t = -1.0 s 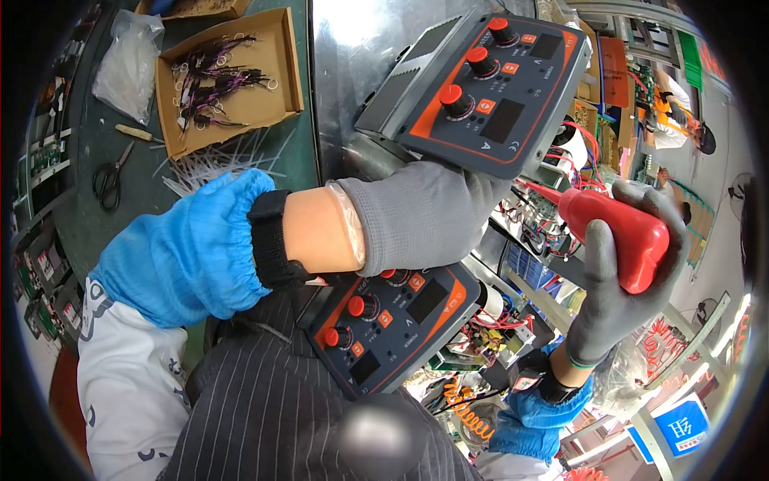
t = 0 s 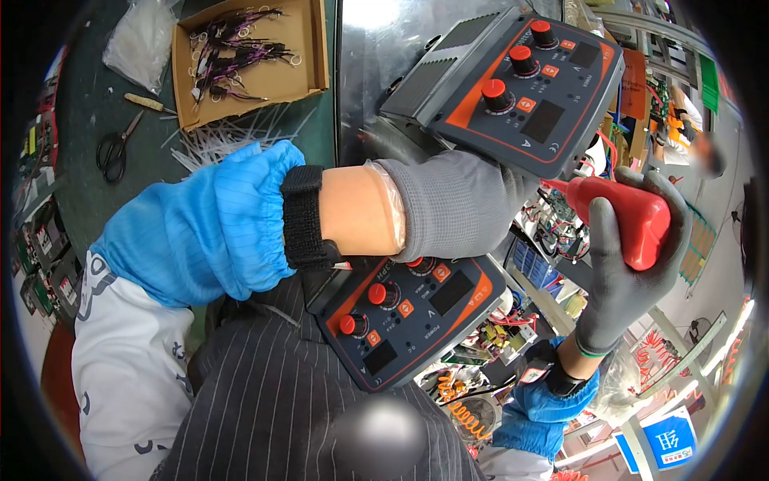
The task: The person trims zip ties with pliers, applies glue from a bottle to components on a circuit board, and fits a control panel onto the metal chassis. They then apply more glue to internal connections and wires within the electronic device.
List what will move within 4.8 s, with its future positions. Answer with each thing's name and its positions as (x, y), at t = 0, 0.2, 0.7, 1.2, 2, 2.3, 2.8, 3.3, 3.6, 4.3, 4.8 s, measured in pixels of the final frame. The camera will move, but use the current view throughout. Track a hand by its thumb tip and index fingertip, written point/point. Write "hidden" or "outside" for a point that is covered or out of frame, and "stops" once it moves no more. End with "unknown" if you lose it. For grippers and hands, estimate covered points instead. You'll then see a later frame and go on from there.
red glue bottle: (618, 213) (617, 210) (617, 206) (620, 212) (628, 224) (620, 222) (624, 222) (655, 303) (616, 324) (582, 303) (577, 300)
left hand: (481, 218)/(512, 181) (481, 217)/(512, 182) (478, 216)/(510, 178) (486, 213)/(526, 172) (481, 213)/(525, 170) (481, 213)/(520, 173) (480, 212)/(516, 175) (495, 214)/(523, 181) (519, 232)/(535, 205) (527, 245)/(555, 217) (511, 243)/(530, 214)
right hand: (600, 200)/(652, 171) (597, 196)/(648, 168) (593, 194)/(647, 165) (596, 202)/(651, 168) (609, 212)/(664, 189) (601, 213)/(656, 187) (607, 214)/(665, 194) (678, 329)/(668, 298) (636, 348)/(628, 315) (577, 308)/(605, 301) (563, 298)/(600, 300)

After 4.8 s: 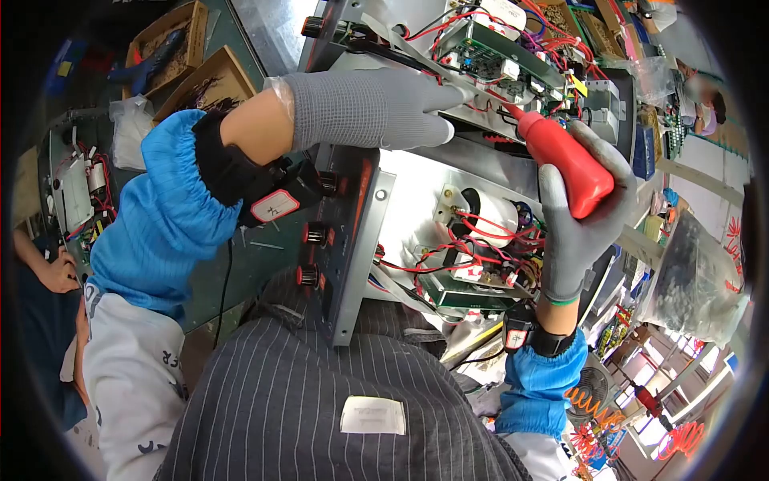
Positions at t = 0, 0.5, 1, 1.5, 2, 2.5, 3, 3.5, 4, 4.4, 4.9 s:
red glue bottle: (565, 158) (586, 186) (638, 117) (629, 106) (631, 104) (633, 109) (634, 111) (633, 111) (684, 173) (598, 169) (560, 137)
left hand: (433, 133)/(456, 100) (438, 121)/(452, 105) outside (425, 4)/outside (425, 6)/outside unknown
right hand: (544, 165)/(598, 142) (574, 197)/(624, 165) (651, 113)/(669, 99) (634, 98)/(660, 81) (625, 100)/(666, 82) (636, 102)/(661, 85) (637, 104)/(663, 85) (627, 104)/(669, 88) (716, 195)/(688, 155) (617, 172)/(630, 146) (535, 143)/(591, 113)

